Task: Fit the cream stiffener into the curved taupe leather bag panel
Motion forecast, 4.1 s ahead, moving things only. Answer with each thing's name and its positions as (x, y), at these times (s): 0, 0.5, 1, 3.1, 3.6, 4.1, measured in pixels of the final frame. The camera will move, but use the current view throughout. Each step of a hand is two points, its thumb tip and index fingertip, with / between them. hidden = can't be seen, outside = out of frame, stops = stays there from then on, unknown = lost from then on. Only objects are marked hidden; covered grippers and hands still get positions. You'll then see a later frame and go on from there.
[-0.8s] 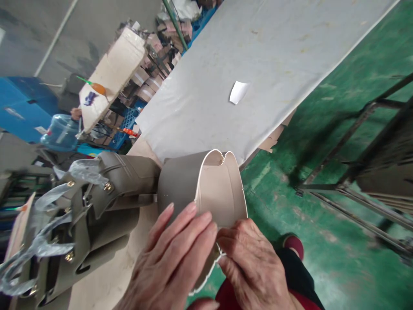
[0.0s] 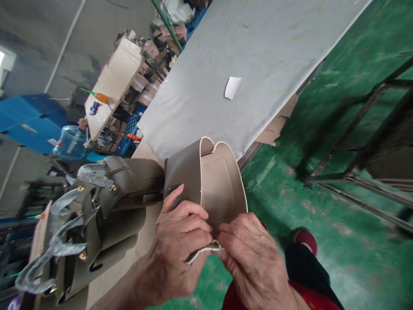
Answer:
left hand: (213, 238)/(214, 248) (214, 235)/(222, 247) (212, 232)/(217, 250) (208, 249)/(219, 242) unknown
right hand: (223, 244)/(216, 249) (220, 249)/(223, 249) (230, 248)/(222, 257) (242, 261)/(223, 251) (212, 265)/(220, 238) (206, 244)/(220, 240)

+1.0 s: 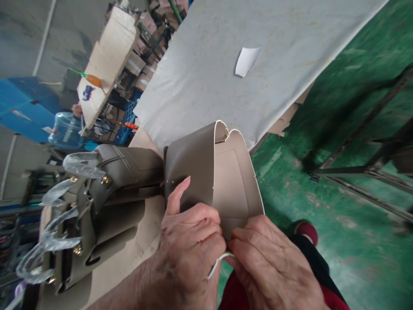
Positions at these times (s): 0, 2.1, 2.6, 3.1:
taupe leather bag body with cream interior: (210, 185) (213, 196) stops
left hand: (220, 236)/(226, 256) (215, 255)/(228, 246) unknown
right hand: (241, 255)/(232, 266) (257, 272)/(231, 255) (219, 271)/(227, 239) (212, 247)/(227, 241)

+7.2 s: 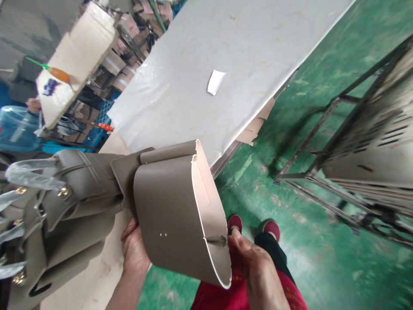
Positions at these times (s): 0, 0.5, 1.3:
right hand: (234, 231)/(223, 246) (221, 240)/(226, 258) (230, 235)/(224, 253)

